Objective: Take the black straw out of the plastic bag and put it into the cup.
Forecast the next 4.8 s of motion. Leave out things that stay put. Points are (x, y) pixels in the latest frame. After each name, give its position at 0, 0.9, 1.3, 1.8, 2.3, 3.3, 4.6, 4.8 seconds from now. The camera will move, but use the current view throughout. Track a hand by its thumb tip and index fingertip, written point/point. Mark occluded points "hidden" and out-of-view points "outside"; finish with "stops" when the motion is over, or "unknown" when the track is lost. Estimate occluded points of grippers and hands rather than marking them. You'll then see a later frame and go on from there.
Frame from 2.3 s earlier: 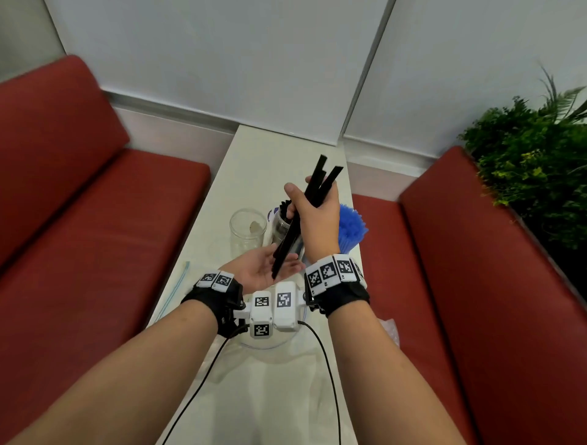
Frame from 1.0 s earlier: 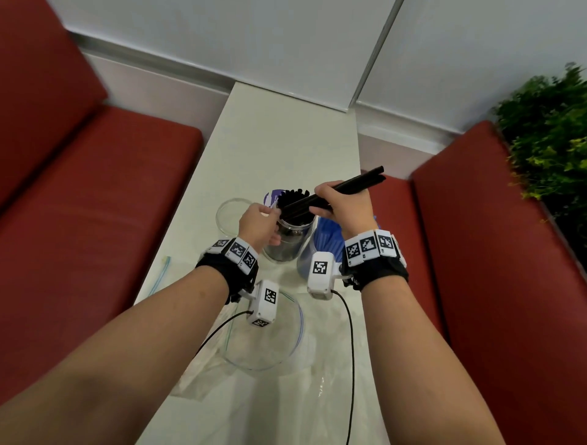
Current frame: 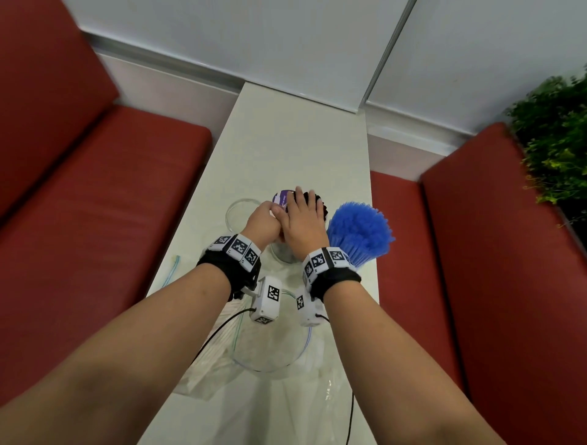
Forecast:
empty clear zip bag: (280, 343) (282, 316) (278, 277) (272, 239) (277, 234) (320, 220) (333, 213) (323, 205)
left hand: (281, 217)/(284, 214) (258, 302)/(252, 307) (276, 240)/(283, 232) (230, 239)/(264, 214) (208, 251)/(237, 248) (282, 182)/(288, 211) (292, 191)/(311, 170) (282, 167)/(301, 147)
right hand: (277, 208)/(290, 194) (253, 385)/(261, 361) (274, 273)/(267, 267) (295, 266)/(297, 242) (359, 262)/(350, 262) (386, 257)/(366, 269) (410, 268)/(363, 273) (389, 272)/(379, 285)

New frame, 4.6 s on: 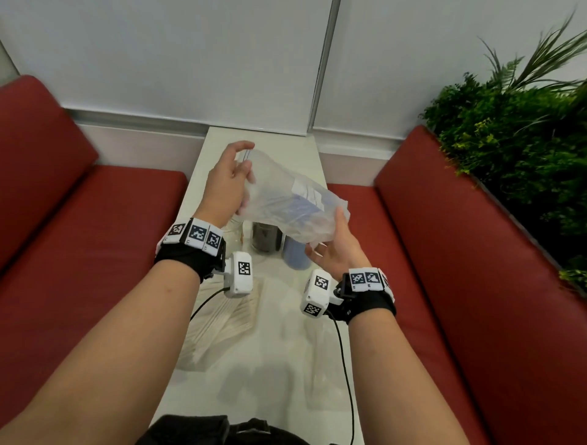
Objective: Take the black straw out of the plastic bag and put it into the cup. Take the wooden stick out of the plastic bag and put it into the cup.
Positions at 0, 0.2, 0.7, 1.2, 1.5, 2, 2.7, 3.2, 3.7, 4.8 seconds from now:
empty clear zip bag: (292, 200) (282, 195) (274, 186) (280, 224) (270, 258) (263, 223) (308, 253) (359, 232) (353, 329) (316, 301)
zip bag of wooden sticks: (222, 321) (222, 321) (222, 321) (222, 321) (222, 321) (222, 321) (222, 321) (222, 321) (222, 321) (215, 305)
left hand: (245, 162)/(254, 146) (234, 143)/(244, 130) (232, 131)/(236, 120) (278, 194)/(291, 152) (241, 184)/(295, 179) (246, 146)/(268, 126) (265, 213)/(276, 214) (329, 169)/(342, 164) (356, 316)/(368, 319) (167, 300)/(157, 295)
right hand: (338, 207)/(311, 221) (330, 218)/(323, 227) (322, 207)/(306, 218) (341, 205)/(340, 210) (301, 239)/(322, 199) (291, 236)/(289, 225) (384, 282)/(380, 282) (351, 268)/(351, 261) (348, 337)/(354, 334) (296, 292)/(314, 272)

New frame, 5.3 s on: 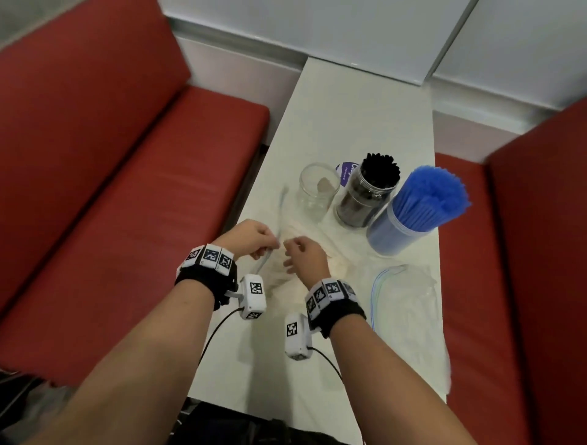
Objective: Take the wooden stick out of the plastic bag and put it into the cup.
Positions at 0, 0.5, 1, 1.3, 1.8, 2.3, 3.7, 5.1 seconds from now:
zip bag of wooden sticks: (298, 257) (376, 306) (388, 373) (404, 390) (396, 352) (359, 329) (316, 283) (284, 265)
left hand: (280, 245)/(273, 247) (348, 229)/(337, 224) (353, 242)/(355, 242) (364, 230)/(352, 242) (346, 236)/(347, 243) (312, 241)/(316, 244) (298, 249)/(300, 255) (270, 256)/(281, 257)
right hand: (288, 243)/(285, 248) (345, 220)/(344, 216) (362, 220)/(355, 225) (362, 228)/(351, 232) (358, 242)/(360, 250) (385, 268)/(387, 258) (325, 254)/(321, 272) (315, 304)/(307, 264)

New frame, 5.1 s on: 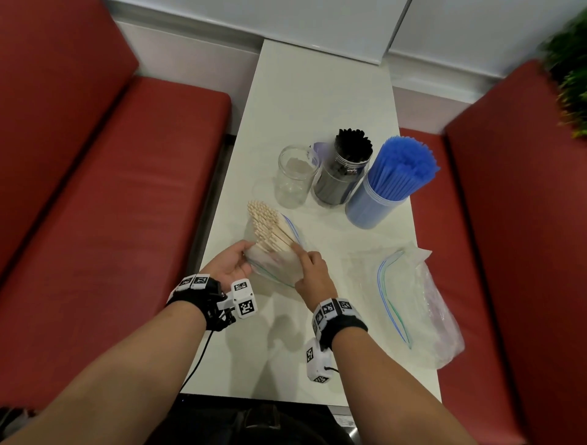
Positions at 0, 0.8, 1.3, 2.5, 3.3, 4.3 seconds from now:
zip bag of wooden sticks: (274, 246) (276, 247) (273, 251) (281, 258) (301, 265) (301, 265)
bunch of wooden sticks: hidden hidden hidden hidden (320, 181) (317, 144)
left hand: (255, 242)/(266, 243) (257, 266)/(268, 251) (245, 241)/(253, 232) (244, 224)/(247, 234) (307, 198)/(312, 207) (267, 217)/(272, 216)
right hand: (306, 283)/(293, 246) (277, 258)/(285, 228) (274, 262)/(286, 244) (276, 247)/(270, 254) (306, 154)/(315, 154) (312, 148)/(309, 153)

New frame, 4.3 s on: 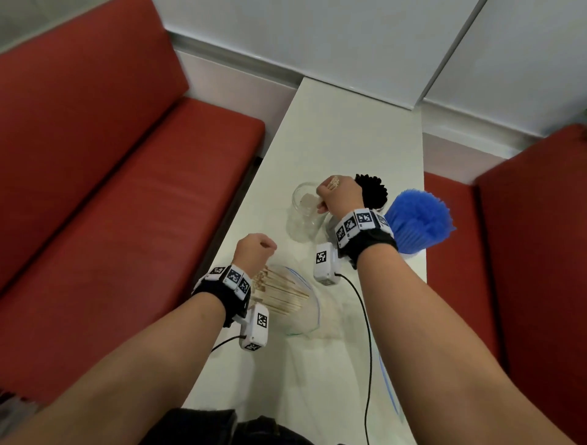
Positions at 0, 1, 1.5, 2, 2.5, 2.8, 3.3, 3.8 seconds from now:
bunch of wooden sticks: (330, 186) (305, 214) (305, 214) hidden hidden hidden hidden hidden
bunch of wooden sticks: hidden hidden (285, 249) (306, 213) (304, 220) (309, 215) (304, 220) (306, 209)
left hand: (271, 250)/(276, 250) (267, 277)/(269, 276) (262, 231)/(269, 232) (288, 221)/(308, 237) (287, 231)/(306, 231) (297, 233)/(304, 234) (297, 232)/(304, 240) (278, 229)/(284, 240)
right hand: (324, 191)/(320, 194) (285, 290)/(282, 273) (274, 257)/(284, 267) (290, 196)/(295, 211) (296, 192)/(299, 215) (300, 188)/(303, 207) (285, 215)/(295, 220) (304, 192)/(307, 199)

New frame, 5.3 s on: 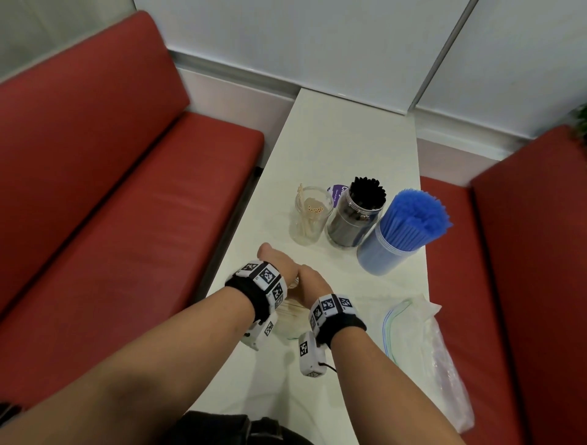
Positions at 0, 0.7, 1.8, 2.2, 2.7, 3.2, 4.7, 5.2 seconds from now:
bunch of wooden sticks: hidden (343, 199) (310, 223) (330, 185) hidden hidden hidden hidden
bunch of wooden sticks: hidden hidden hidden hidden hidden hidden (337, 186) (336, 209)
left hand: (283, 273)/(280, 276) (291, 204)/(300, 219) (294, 237)/(298, 241) (281, 236)/(289, 247) (280, 270)/(278, 270) (276, 278)/(281, 281) (317, 220)/(340, 228) (326, 224)/(328, 230)
right hand: (281, 291)/(286, 277) (321, 198)/(321, 219) (300, 222)/(300, 224) (330, 181)/(325, 184) (310, 193)/(325, 185) (310, 259)/(305, 263) (318, 190)/(320, 200) (323, 192)/(330, 196)

